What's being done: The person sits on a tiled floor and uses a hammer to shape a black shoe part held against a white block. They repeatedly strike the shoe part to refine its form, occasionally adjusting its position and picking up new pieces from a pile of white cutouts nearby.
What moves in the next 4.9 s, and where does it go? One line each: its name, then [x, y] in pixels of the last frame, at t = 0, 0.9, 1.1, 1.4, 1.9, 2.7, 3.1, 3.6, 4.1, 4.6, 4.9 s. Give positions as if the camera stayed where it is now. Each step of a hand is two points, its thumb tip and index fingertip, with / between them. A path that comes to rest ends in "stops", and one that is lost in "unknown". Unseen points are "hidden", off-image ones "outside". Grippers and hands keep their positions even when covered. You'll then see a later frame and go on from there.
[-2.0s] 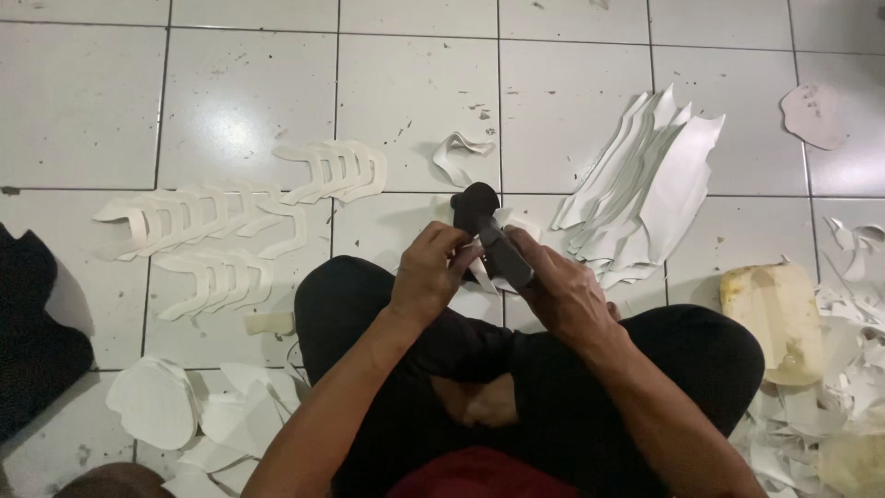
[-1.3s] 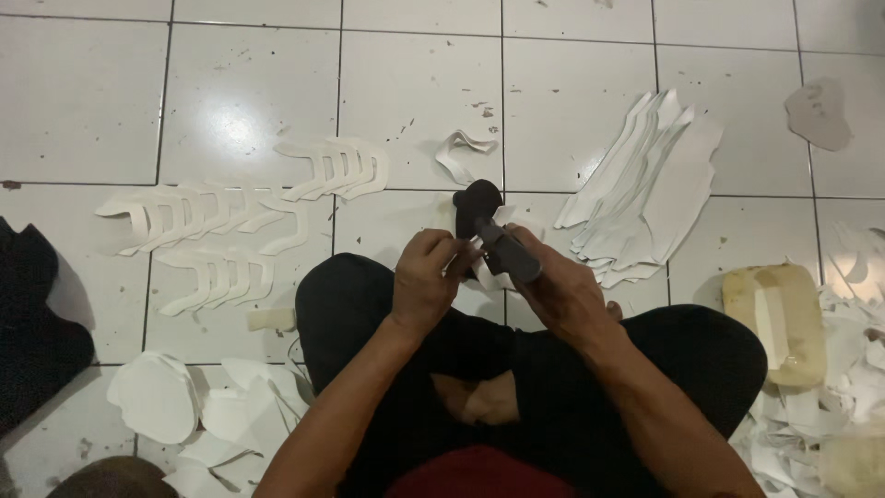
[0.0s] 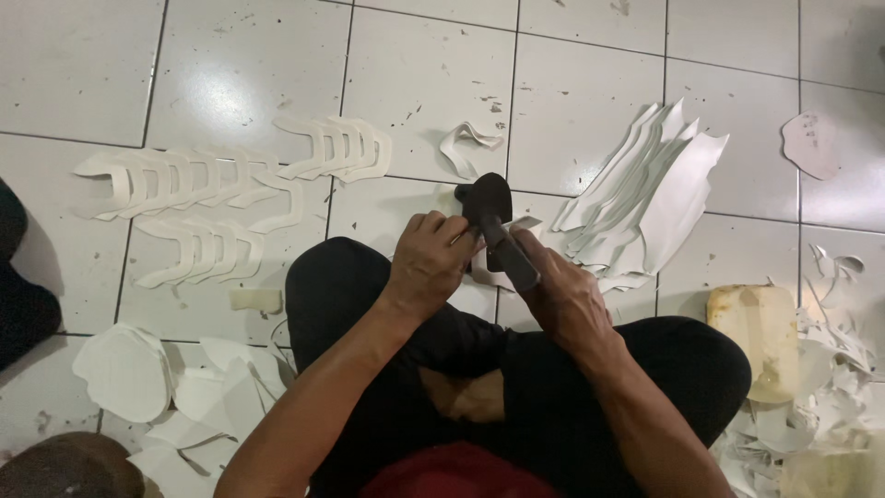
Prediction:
dark cobbler's hammer: [509, 256] [522, 262] [510, 252] [517, 253] [525, 247] [533, 246] [528, 253] [523, 249] [529, 250] [518, 244] [518, 248]
left hand: [483, 237]/[469, 241] [484, 239]/[478, 235] [483, 238]/[475, 235] [481, 239]/[478, 230] [489, 243]/[482, 226] [489, 245]/[480, 234] [490, 247]/[480, 229] [489, 243]/[482, 235] [487, 243]/[484, 235] [491, 239]/[484, 233] [489, 243]/[476, 233]
right hand: [518, 274]/[511, 227] [529, 275]/[523, 230] [520, 275]/[513, 226] [525, 279]/[521, 229] [524, 275]/[525, 223] [522, 267]/[533, 218] [524, 272]/[527, 223] [519, 274]/[522, 224] [524, 266]/[529, 218] [521, 265]/[520, 220] [518, 271]/[515, 226]

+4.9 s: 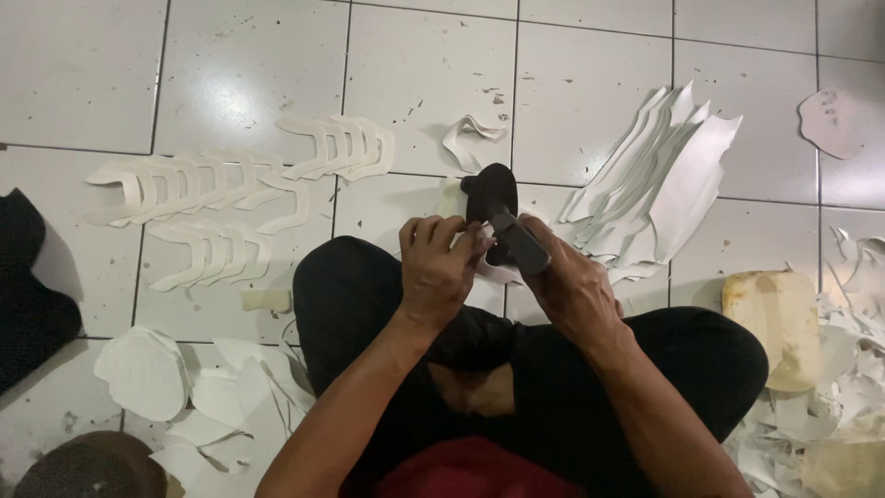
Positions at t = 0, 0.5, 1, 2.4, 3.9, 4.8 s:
right hand: [521, 265]/[516, 220] [526, 262]/[524, 216] [526, 262]/[518, 216] [525, 254]/[523, 209] [520, 262]/[513, 214] [535, 252]/[535, 208]

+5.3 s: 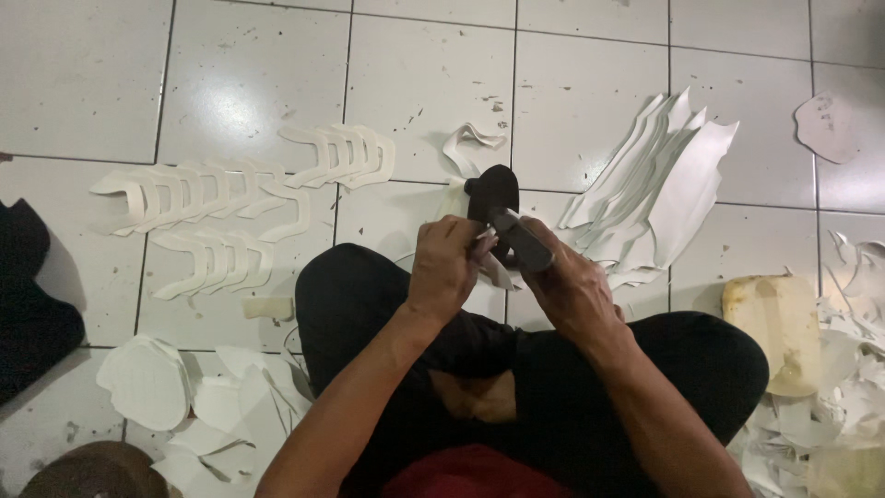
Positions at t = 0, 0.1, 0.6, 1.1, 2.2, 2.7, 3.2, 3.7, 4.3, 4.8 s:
dark cobbler's hammer: [521, 241] [527, 241] [528, 253] [510, 254] [521, 240] [538, 251] [524, 244] [527, 244] [523, 243] [533, 254]
white shoe cutout strip: [488, 242] [491, 239] [490, 238] [497, 221] [490, 243] [494, 231] stops

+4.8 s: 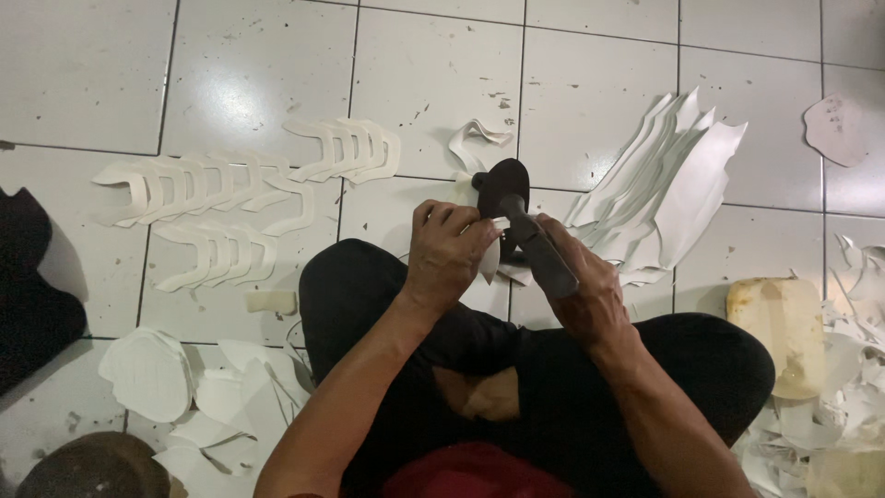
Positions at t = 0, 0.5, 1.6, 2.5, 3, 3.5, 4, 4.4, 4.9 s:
dark cobbler's hammer: [541, 253] [525, 242] [536, 243] [530, 240] [530, 238] [531, 237] [534, 244] [525, 232] [522, 240]

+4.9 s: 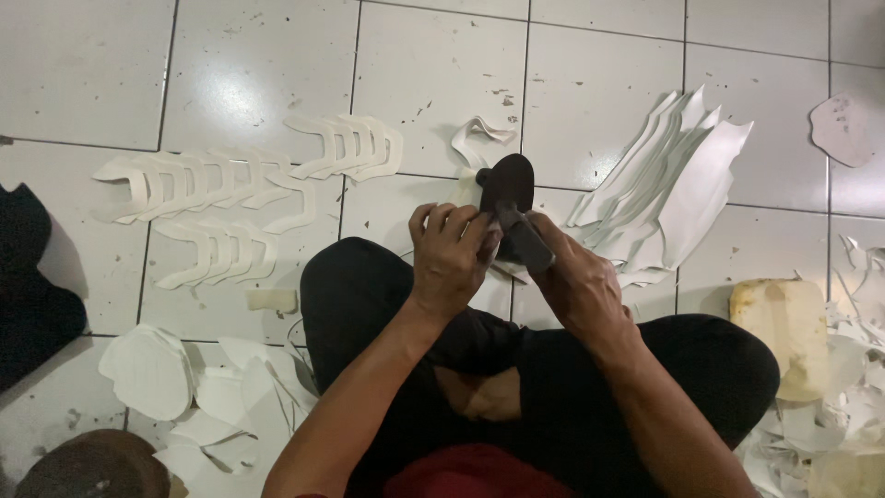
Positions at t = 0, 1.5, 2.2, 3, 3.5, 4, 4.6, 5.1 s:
dark cobbler's hammer: [526, 239] [539, 244] [539, 240] [541, 228] [553, 243] [537, 230] [535, 236] [542, 217]
white shoe cutout strip: [494, 232] [500, 222] [502, 221] [504, 216] [508, 216] [501, 225] [500, 231] [509, 208]
left hand: [498, 226]/[489, 220] [500, 230]/[497, 227] [498, 234]/[495, 229] [506, 220]/[495, 212] [508, 229]/[500, 225] [504, 230]/[494, 230] [504, 235]/[489, 222] [512, 210]/[506, 209]
right hand: [532, 260]/[523, 213] [539, 259]/[538, 212] [533, 253]/[535, 208] [536, 251]/[538, 203] [543, 251]/[548, 206] [535, 253]/[532, 206] [531, 258]/[530, 213] [546, 241]/[547, 194]

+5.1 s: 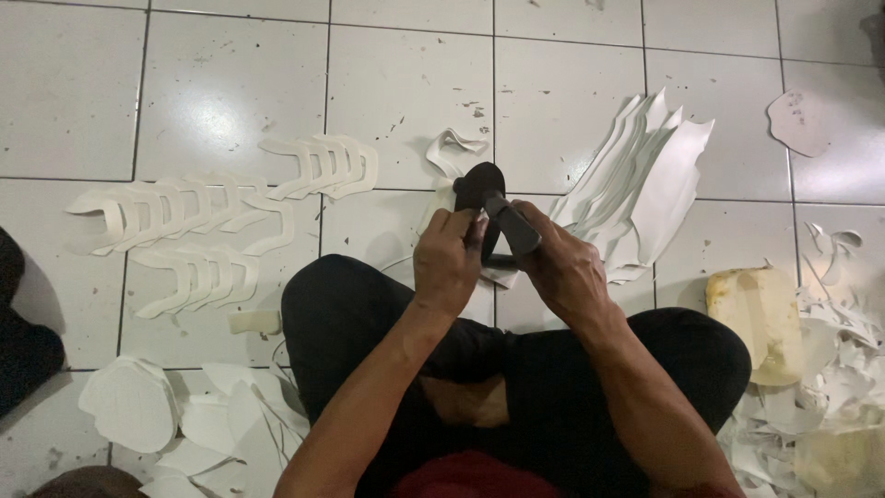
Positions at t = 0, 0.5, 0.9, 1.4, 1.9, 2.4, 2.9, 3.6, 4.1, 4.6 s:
dark cobbler's hammer: [512, 225] [515, 222] [514, 228] [528, 232] [514, 229] [527, 237] [511, 231] [502, 239] [513, 255] [508, 258]
left hand: [483, 221]/[477, 220] [484, 230]/[474, 233] [480, 231]/[472, 235] [480, 235]/[473, 238] [479, 230]/[472, 236] [488, 234]/[481, 231] [483, 234]/[473, 231] [478, 238]/[468, 237] [480, 241]/[467, 241] [469, 243]/[457, 252]
right hand: [518, 249]/[515, 203] [517, 245]/[516, 202] [519, 252]/[516, 203] [513, 243]/[524, 201] [513, 250]/[513, 207] [522, 248]/[524, 206] [515, 258]/[514, 213] [506, 265]/[501, 220] [512, 266]/[506, 227] [506, 273]/[501, 232]

